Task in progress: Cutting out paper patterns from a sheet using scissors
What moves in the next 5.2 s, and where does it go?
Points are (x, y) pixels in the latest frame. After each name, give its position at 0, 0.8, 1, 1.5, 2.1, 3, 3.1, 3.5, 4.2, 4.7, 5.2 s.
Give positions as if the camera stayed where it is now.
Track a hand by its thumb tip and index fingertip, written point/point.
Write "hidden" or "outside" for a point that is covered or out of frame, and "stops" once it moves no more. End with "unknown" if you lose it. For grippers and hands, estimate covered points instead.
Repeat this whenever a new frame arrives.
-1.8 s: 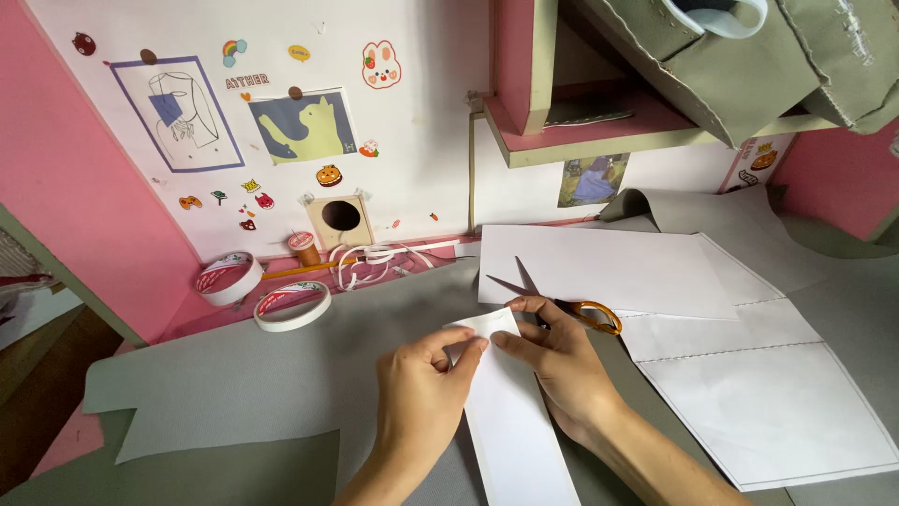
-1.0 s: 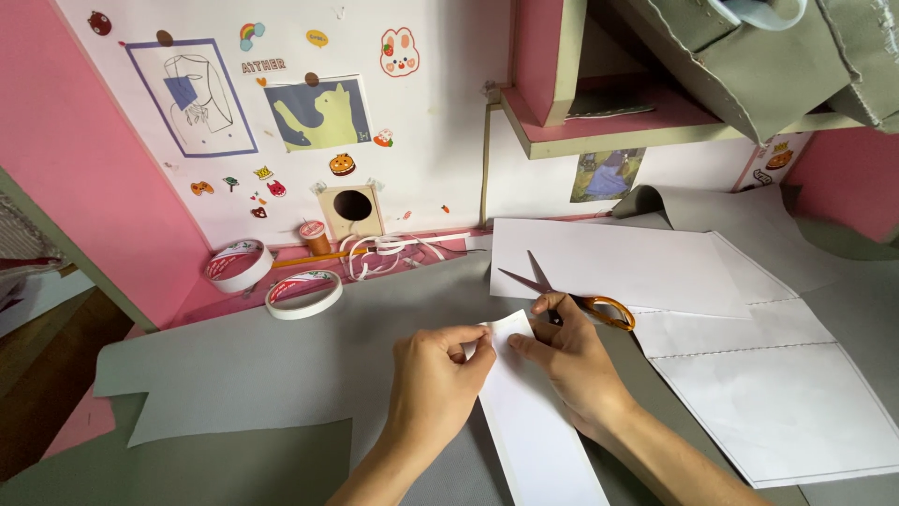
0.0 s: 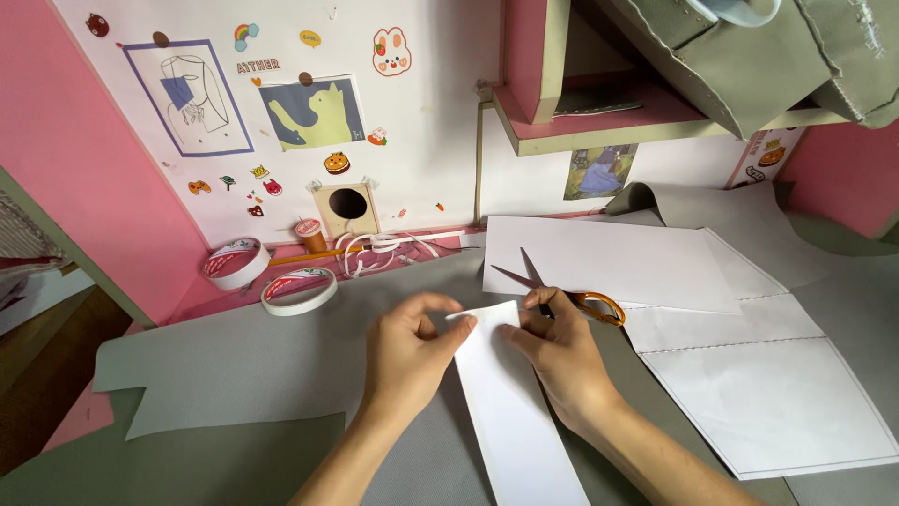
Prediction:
long white paper pattern strip: (511, 408) (511, 415) (503, 414) (495, 410) (492, 413) (495, 414) (502, 407) (507, 387) (515, 413) (526, 420) (573, 465)
small white tape backing strip: (480, 309) (482, 311) (483, 311) (484, 312) (490, 317) (457, 320) (425, 300) (359, 247) hidden hidden hidden
left hand: (470, 320)/(458, 317) (495, 357)/(460, 375) (491, 355)/(464, 372) (477, 330)/(481, 319) (474, 327)/(480, 329) (460, 334)/(457, 330) (421, 310)/(426, 311) (352, 229)/(358, 206) (379, 361)/(356, 349) (338, 195)/(330, 173) (319, 383)/(336, 362)
right hand: (506, 331)/(527, 314) (495, 337)/(526, 310) (498, 333)/(520, 304) (498, 328)/(524, 302) (494, 332)/(524, 306) (499, 333)/(530, 311) (511, 324)/(538, 305) (523, 319)/(540, 297) (534, 308)/(559, 288) (558, 314)/(590, 294) (637, 322)/(680, 304)

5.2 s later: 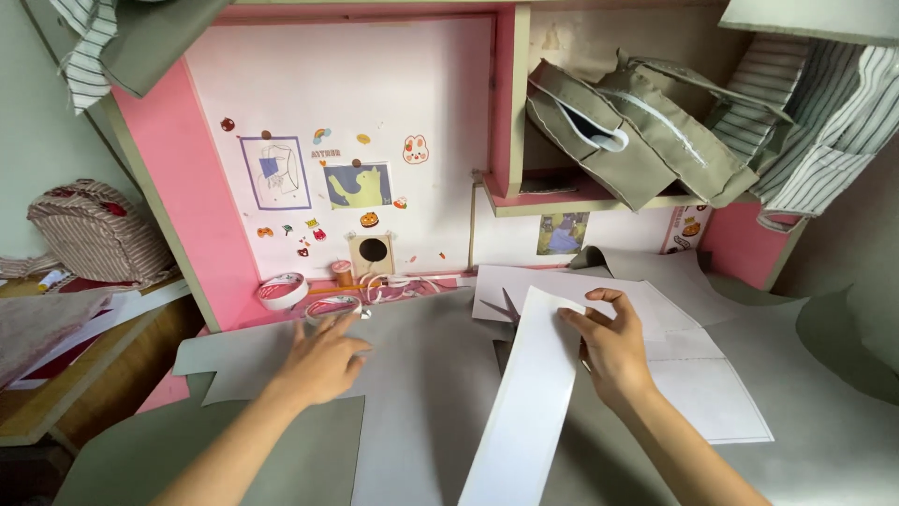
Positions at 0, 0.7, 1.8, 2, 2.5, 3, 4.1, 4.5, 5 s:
long white paper pattern strip: (528, 405) (528, 416) (253, 296) (221, 265) (324, 289) (373, 259) (376, 349) (364, 340) (369, 348)
orange-handled scissors: (510, 312) (510, 312) (517, 304) (521, 297) (518, 270) (535, 299) stops
plain white paper sheet: (579, 291) (579, 291) (562, 295) (565, 299) (559, 286) (570, 300) stops
left hand: (359, 361)/(369, 351) (426, 402)/(451, 328) (308, 282)/(302, 271) (298, 274)/(299, 268) (337, 294)/(341, 291) (410, 309)/(415, 301) (377, 351)/(381, 340) (371, 357)/(371, 349) (374, 365)/(373, 359)
right hand: (566, 312)/(591, 302) (556, 330)/(581, 326) (509, 341)/(474, 321) (503, 334)/(497, 339) (490, 310)/(478, 310) (503, 432)/(483, 393) (433, 368)/(430, 334) (419, 368)/(434, 331) (415, 378)/(416, 334)

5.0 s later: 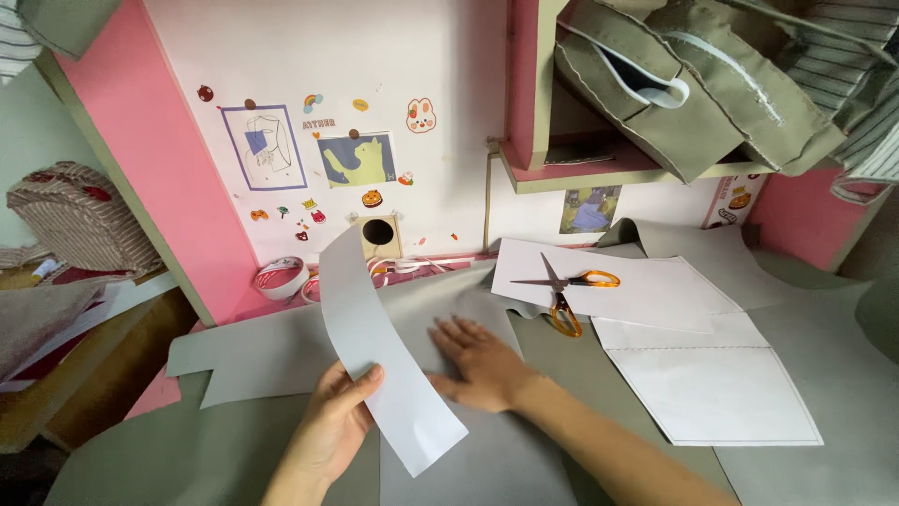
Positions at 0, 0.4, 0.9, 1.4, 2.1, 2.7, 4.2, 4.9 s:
long white paper pattern strip: (372, 351) (382, 357) (348, 323) (385, 339) (504, 401) (503, 395) (505, 397) (502, 423)
left hand: (379, 372)/(377, 363) (390, 373)/(392, 360) (376, 361)/(372, 343) (414, 380)/(410, 363) (534, 470)/(523, 437) (533, 470)/(523, 442) (531, 464)/(512, 391) (505, 382)/(489, 384)
right hand: (426, 383)/(427, 330) (451, 352)/(458, 310) (597, 503)/(545, 465) outside outside outside outside outside

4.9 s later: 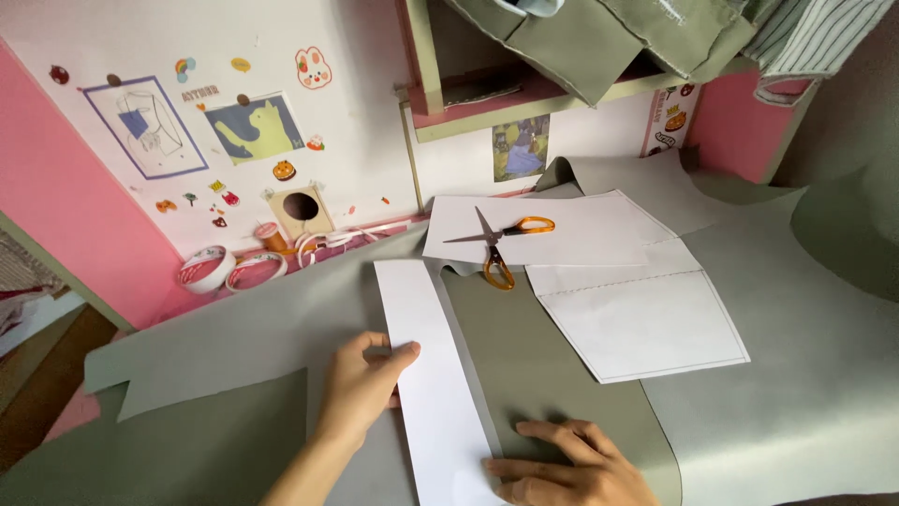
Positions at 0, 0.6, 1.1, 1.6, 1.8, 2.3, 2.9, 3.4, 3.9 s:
left hand: (418, 347)/(405, 352) (415, 343)/(396, 372) (436, 374)/(426, 364) (487, 393)/(491, 340) (461, 324)/(458, 285) (475, 374)/(487, 329) outside/(486, 408) outside/(465, 471) outside
right hand: (513, 496)/(507, 490) (520, 500)/(507, 493) (518, 504)/(501, 497) (515, 469)/(521, 438) (522, 458)/(535, 418) (515, 498)/(510, 434) outside/(495, 491) outside outside

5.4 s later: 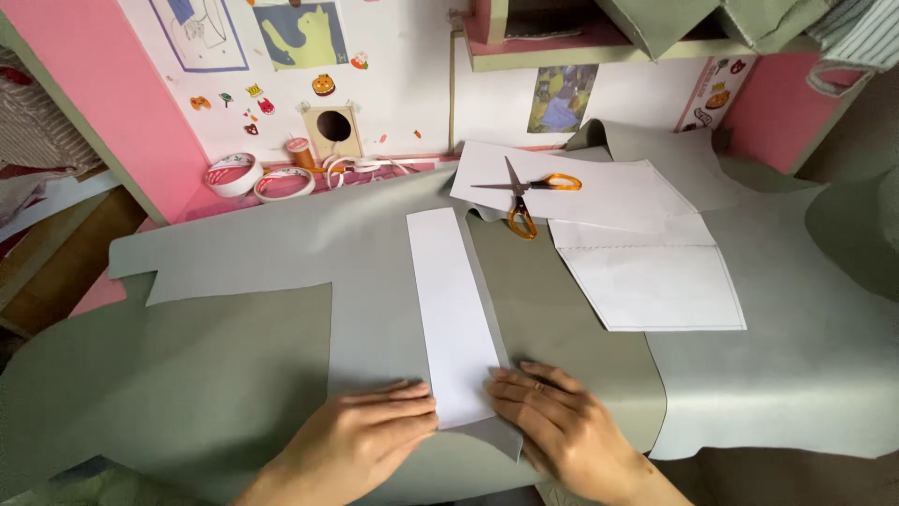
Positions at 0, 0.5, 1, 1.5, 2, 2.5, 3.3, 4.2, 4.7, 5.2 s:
long white paper pattern strip: (455, 316) (457, 308) (457, 308) (457, 308) (452, 290) (457, 296) (457, 297) (443, 292) (442, 295) (443, 287)
small white tape backing strip: hidden hidden hidden hidden hidden (433, 207) (447, 211) (454, 212) stops
left hand: (426, 432)/(437, 421) (502, 363)/(514, 314) (464, 237)/(451, 200) (436, 223)/(417, 203) (428, 216)/(421, 205) (422, 216)/(424, 217) (438, 213)/(441, 214) (446, 218)/(447, 220) (445, 213)/(432, 216) (454, 213)/(449, 225)
right hand: (510, 422)/(490, 401) (491, 402)/(527, 422) unknown

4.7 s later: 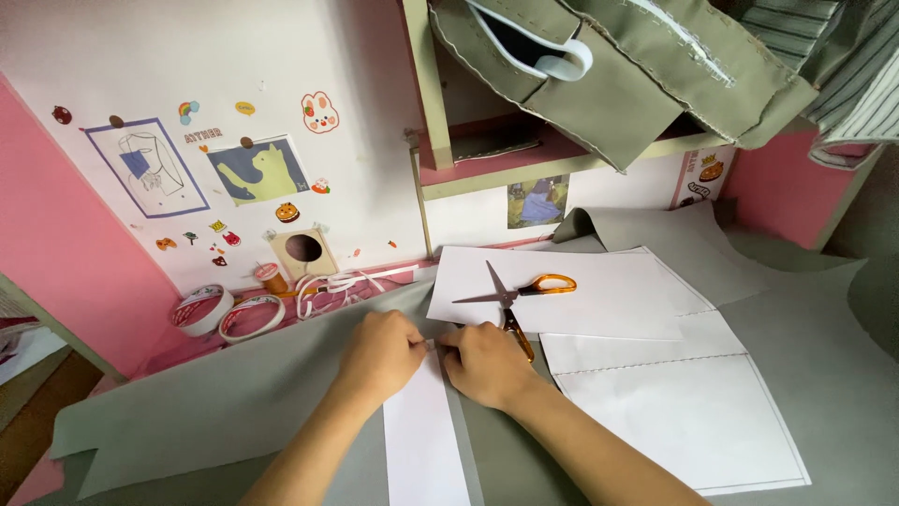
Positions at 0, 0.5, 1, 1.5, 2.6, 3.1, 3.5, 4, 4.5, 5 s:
long white paper pattern strip: (423, 433) (424, 424) (422, 425) (423, 422) (419, 424) (415, 413) (411, 396) (411, 427) stops
small white tape backing strip: (428, 344) (428, 342) (428, 340) (430, 339) (430, 343) (347, 307) (268, 272) hidden hidden hidden
left hand: (411, 346)/(392, 356) (422, 343)/(417, 358) (421, 342)/(397, 356) (421, 342)/(396, 342) (418, 348)/(401, 350) (331, 301)/(342, 310) (266, 285)/(269, 270) (421, 404)/(427, 353) (427, 369)/(415, 326) (373, 384)/(369, 339)
right hand: (456, 352)/(441, 358) (455, 358)/(443, 360) (461, 351)/(453, 362) (465, 342)/(480, 359) (455, 360)/(428, 353) (455, 355)/(430, 351) (446, 355)/(431, 347) (438, 379)/(424, 302) (422, 392)/(412, 320) (396, 366)/(413, 332)

